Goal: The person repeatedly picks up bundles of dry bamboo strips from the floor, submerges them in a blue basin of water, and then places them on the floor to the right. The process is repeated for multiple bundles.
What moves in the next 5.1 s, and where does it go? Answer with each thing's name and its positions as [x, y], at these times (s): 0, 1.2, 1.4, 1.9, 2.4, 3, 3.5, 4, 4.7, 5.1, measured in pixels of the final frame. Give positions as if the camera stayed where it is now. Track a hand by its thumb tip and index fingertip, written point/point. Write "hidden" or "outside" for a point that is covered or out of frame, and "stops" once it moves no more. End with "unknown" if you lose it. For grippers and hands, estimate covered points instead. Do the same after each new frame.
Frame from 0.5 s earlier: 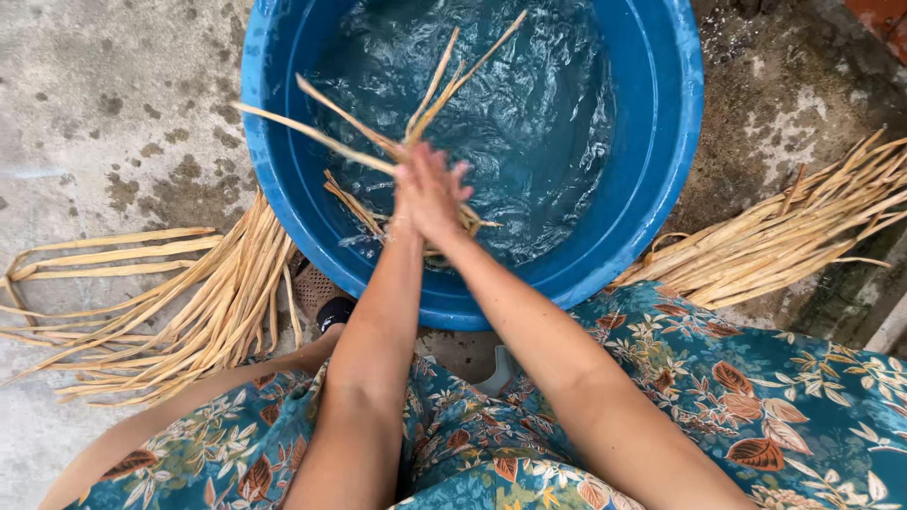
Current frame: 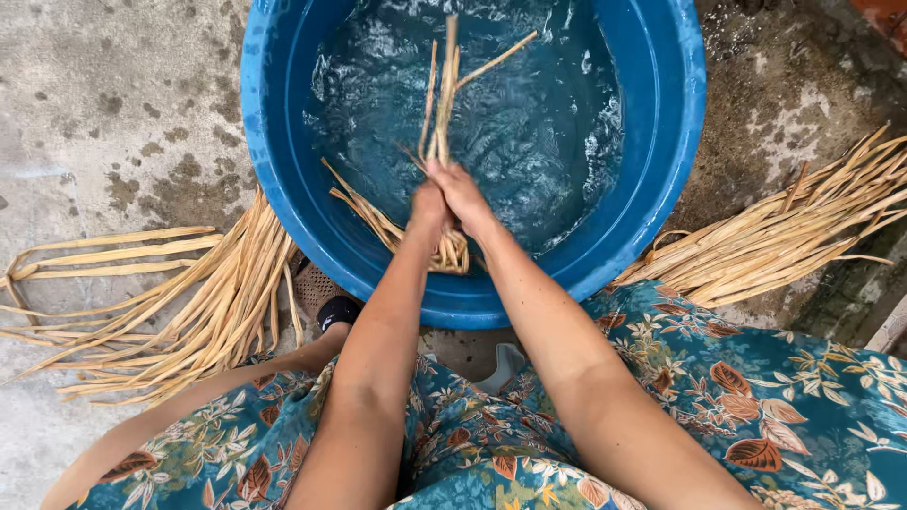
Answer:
small bundle of tan bamboo strips: [441, 177] [408, 126] [410, 129] [394, 113] [420, 126] [427, 119] [433, 120] [437, 126] [441, 106] [434, 81]
left hand: [448, 152]/[466, 170] [443, 167]/[430, 166] [471, 214]/[460, 209] [414, 164]/[413, 168] [462, 209]/[455, 213] [448, 187]/[446, 191] [458, 199]/[456, 190] [481, 215]/[475, 208] [477, 203]/[477, 186] [477, 214]/[477, 229]
right hand: [424, 155]/[416, 166] [449, 177]/[445, 175] [453, 225]/[455, 222] [457, 230]/[459, 230] [447, 186]/[444, 184] [429, 217]/[434, 216] [440, 202]/[442, 199] [438, 205]/[440, 204] [442, 225]/[434, 214] [448, 174]/[449, 174]

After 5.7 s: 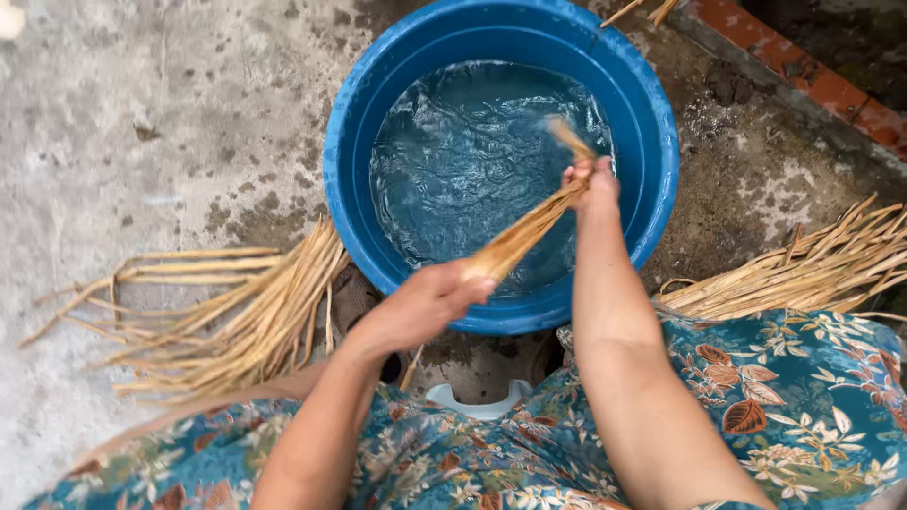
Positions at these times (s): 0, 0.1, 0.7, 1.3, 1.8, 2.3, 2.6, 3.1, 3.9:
small bundle of tan bamboo strips: [556, 207] [545, 172] [542, 187] [489, 162] [523, 165] [484, 165] [470, 196] [586, 250] [740, 322]
left hand: [477, 280]/[473, 292] [438, 243]/[437, 261] [514, 270]/[506, 283] [459, 264]/[444, 260] [482, 233]/[480, 240] [467, 193]/[468, 209] [430, 141]/[438, 147] [435, 179]/[438, 187] [406, 203]/[409, 201]
right hand: [613, 142]/[581, 144] [631, 140]/[581, 144] [550, 145]/[533, 157] [442, 232]/[441, 240] [511, 220]/[506, 227] [461, 271]/[472, 271] [565, 238]/[586, 241] outside [692, 322]/[709, 343]

